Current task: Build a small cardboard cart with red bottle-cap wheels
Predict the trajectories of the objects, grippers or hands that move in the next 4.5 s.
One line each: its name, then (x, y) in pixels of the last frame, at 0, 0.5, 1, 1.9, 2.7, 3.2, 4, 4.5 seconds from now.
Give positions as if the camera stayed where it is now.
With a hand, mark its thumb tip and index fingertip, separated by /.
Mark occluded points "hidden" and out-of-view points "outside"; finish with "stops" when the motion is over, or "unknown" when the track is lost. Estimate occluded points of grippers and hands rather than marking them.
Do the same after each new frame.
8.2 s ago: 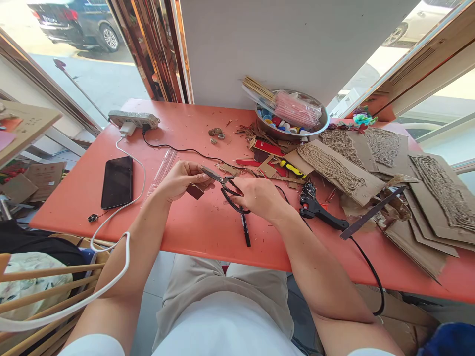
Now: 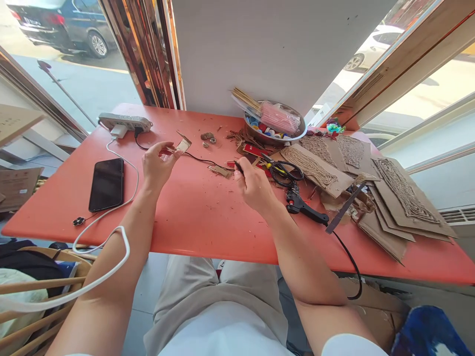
small folded cardboard piece: (183, 144) (197, 153) (206, 168) (216, 186) (217, 185) (222, 192) (212, 169) (217, 188)
black pen: (238, 167) (233, 176) (232, 189) (247, 189) hidden hidden hidden (259, 198)
left hand: (180, 151)/(175, 145) (191, 157)/(187, 150) (198, 170)/(198, 160) (209, 190)/(209, 181) (212, 188)/(210, 177) (207, 162)/(197, 157) (204, 169)/(199, 161) (212, 189)/(210, 177)
right hand: (230, 171)/(225, 174) (230, 175)/(229, 173) (245, 190)/(226, 186) (255, 196)/(244, 193) (223, 187)/(216, 174) (216, 189)/(209, 190) (222, 177)/(214, 185) (240, 163)/(239, 162)

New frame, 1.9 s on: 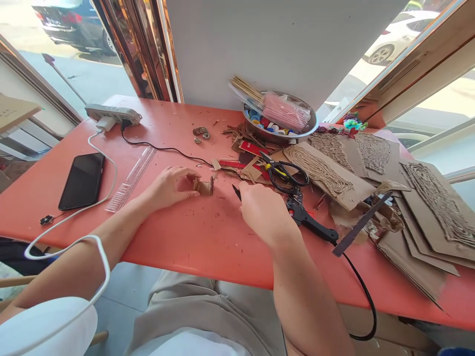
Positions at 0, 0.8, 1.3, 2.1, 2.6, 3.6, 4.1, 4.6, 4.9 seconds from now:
small folded cardboard piece: (204, 187) (206, 186) (210, 194) (200, 168) (203, 189) stops
black pen: (237, 193) hidden hidden hidden (251, 207) stops
left hand: (196, 191)/(198, 181) (200, 188)/(200, 176) (189, 160)/(183, 154) (190, 167)/(187, 158) (197, 191)/(198, 177) (151, 153)/(142, 153) unknown
right hand: (248, 201)/(237, 196) (213, 188)/(207, 174) (205, 190)/(197, 191) (212, 178)/(205, 185) (234, 162)/(233, 161) (211, 192)/(208, 190) stops

